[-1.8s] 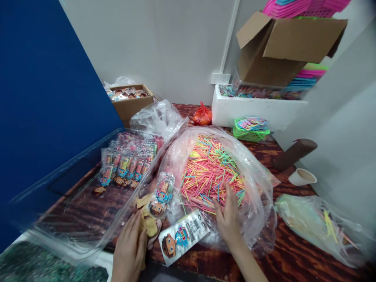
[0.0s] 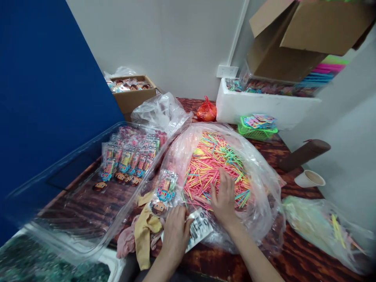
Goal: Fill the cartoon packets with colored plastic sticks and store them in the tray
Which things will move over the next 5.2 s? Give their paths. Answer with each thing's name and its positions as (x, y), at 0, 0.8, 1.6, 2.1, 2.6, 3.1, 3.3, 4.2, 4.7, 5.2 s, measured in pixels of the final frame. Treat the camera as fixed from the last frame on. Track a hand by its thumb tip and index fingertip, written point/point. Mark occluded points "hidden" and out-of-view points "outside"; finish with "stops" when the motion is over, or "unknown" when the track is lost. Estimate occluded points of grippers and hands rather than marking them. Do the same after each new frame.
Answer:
silver cartoon packet: (194, 229) (192, 226) (178, 220) (178, 220) (173, 222) (175, 237) (177, 240) (176, 233) (198, 211) (203, 214)
small bunch of colored plastic sticks: hidden hidden hidden hidden hidden hidden hidden (214, 154) (209, 206) (213, 204)
left hand: (191, 216)/(190, 220) (190, 214)/(194, 217) (179, 204)/(177, 212) (180, 206)/(180, 214) (176, 204)/(178, 215) (184, 213)/(185, 225) (184, 216)/(183, 229) (183, 210)/(183, 221) (201, 190)/(202, 195) (202, 192)/(203, 197)
right hand: (214, 183)/(220, 167) (218, 175)/(214, 163) (222, 174)/(228, 157) (218, 176)/(217, 164) (200, 183)/(195, 174) (202, 172)/(201, 172) (207, 177)/(200, 173) (210, 156)/(214, 161) (209, 205)/(207, 209) (216, 211)/(215, 214)

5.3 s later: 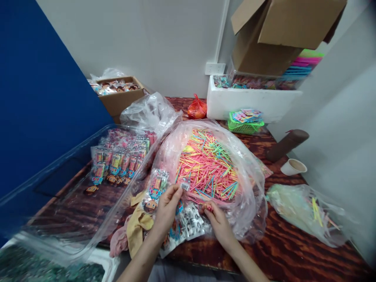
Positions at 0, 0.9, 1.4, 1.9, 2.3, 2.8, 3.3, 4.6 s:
silver cartoon packet: (179, 208) (167, 213) (165, 219) (167, 222) (167, 221) (165, 219) (167, 220) (169, 221)
small bunch of colored plastic sticks: (203, 206) (196, 202) (192, 199) (190, 202) (191, 201) (206, 188) (204, 172) (204, 204)
left hand: (183, 189)/(184, 195) (167, 199)/(170, 201) (167, 202)/(172, 197) (167, 205)/(173, 200) (167, 205)/(171, 200) (166, 203)/(167, 197) (165, 204)/(168, 199) (169, 205)/(171, 200)

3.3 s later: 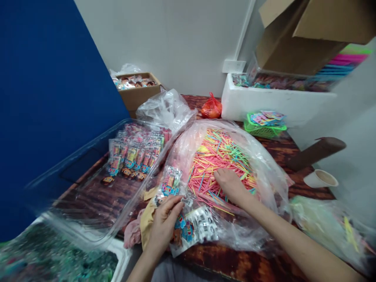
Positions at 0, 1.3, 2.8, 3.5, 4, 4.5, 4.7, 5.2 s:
silver cartoon packet: (180, 220) (181, 221) (185, 226) (174, 219) (169, 189) (169, 189) (170, 187) (165, 188)
small bunch of colored plastic sticks: (216, 174) (216, 207) (196, 197) hidden hidden hidden hidden hidden
left hand: (179, 204)/(180, 198) (182, 205)/(183, 200) (188, 210)/(194, 205) (178, 206)/(181, 202) (163, 181)/(165, 182) (164, 178)/(164, 170) (166, 181)/(164, 171) (199, 224)/(202, 209)
right hand: (217, 178)/(214, 179) (220, 209)/(217, 209) (196, 197)/(192, 194) (182, 208)/(174, 203) unknown

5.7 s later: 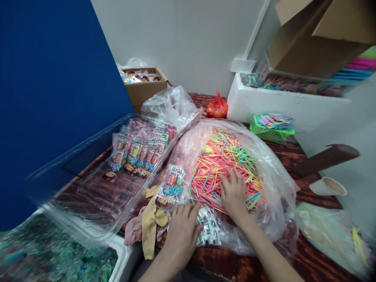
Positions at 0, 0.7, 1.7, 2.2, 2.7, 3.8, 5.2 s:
small bunch of yellow and pink plastic sticks: hidden (219, 153) (225, 180) (229, 190) (229, 215) (226, 216) (227, 218)
left hand: (199, 224)/(201, 203) (192, 217)/(191, 192) (198, 222)/(202, 205) (198, 218)/(200, 203) (230, 230)/(233, 202) (198, 220)/(199, 206) (189, 206)/(190, 211)
right hand: (220, 182)/(217, 174) (221, 156)/(218, 158) (222, 185)/(225, 189) (226, 195)/(224, 197) (224, 216)/(218, 205) (224, 216)/(218, 217) (224, 216)/(217, 214)

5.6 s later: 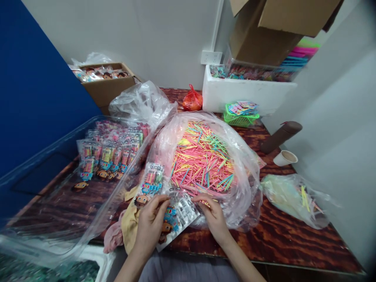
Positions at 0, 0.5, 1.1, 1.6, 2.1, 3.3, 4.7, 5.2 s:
silver cartoon packet: (169, 214) (164, 215) (165, 213) (166, 212) (160, 216) hidden (165, 211) (168, 210)
small bunch of yellow and pink plastic sticks: (203, 203) (202, 205) (203, 205) (204, 200) (201, 203) (220, 187) (210, 201) (225, 178)
left hand: (168, 202)/(170, 203) (162, 200)/(161, 208) (164, 200)/(165, 207) (166, 197)/(167, 201) (159, 197)/(160, 206) unknown
right hand: (199, 202)/(193, 201) (198, 205)/(191, 205) (198, 204)/(192, 205) (199, 200)/(193, 202) (196, 202)/(191, 203) (215, 186)/(209, 185) (206, 200)/(200, 202) (217, 177)/(212, 176)

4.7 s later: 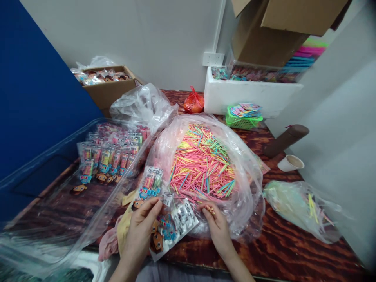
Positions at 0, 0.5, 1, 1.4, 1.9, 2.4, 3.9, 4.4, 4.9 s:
silver cartoon packet: (161, 219) (165, 218) (167, 224) (160, 227) (156, 228) (148, 232) (150, 184) (146, 190) (146, 190)
small bunch of yellow and pink plastic sticks: (209, 209) (224, 186) (188, 171) (165, 193) (151, 194) (149, 203) hidden hidden hidden
left hand: (161, 203)/(161, 199) (165, 203)/(166, 200) (166, 207)/(170, 208) (154, 215)/(159, 213) (146, 218)/(153, 215) (145, 218)/(151, 212) (146, 188)/(147, 178) (172, 218)/(179, 209) (173, 219)/(179, 212)
right hand: (205, 208)/(199, 210) (216, 184)/(211, 182) (186, 165)/(183, 165) (162, 186)/(162, 187) (150, 186)/(149, 187) (141, 209)/(143, 197) (144, 222)/(131, 225) (198, 188)/(188, 175) (187, 188)/(184, 174)

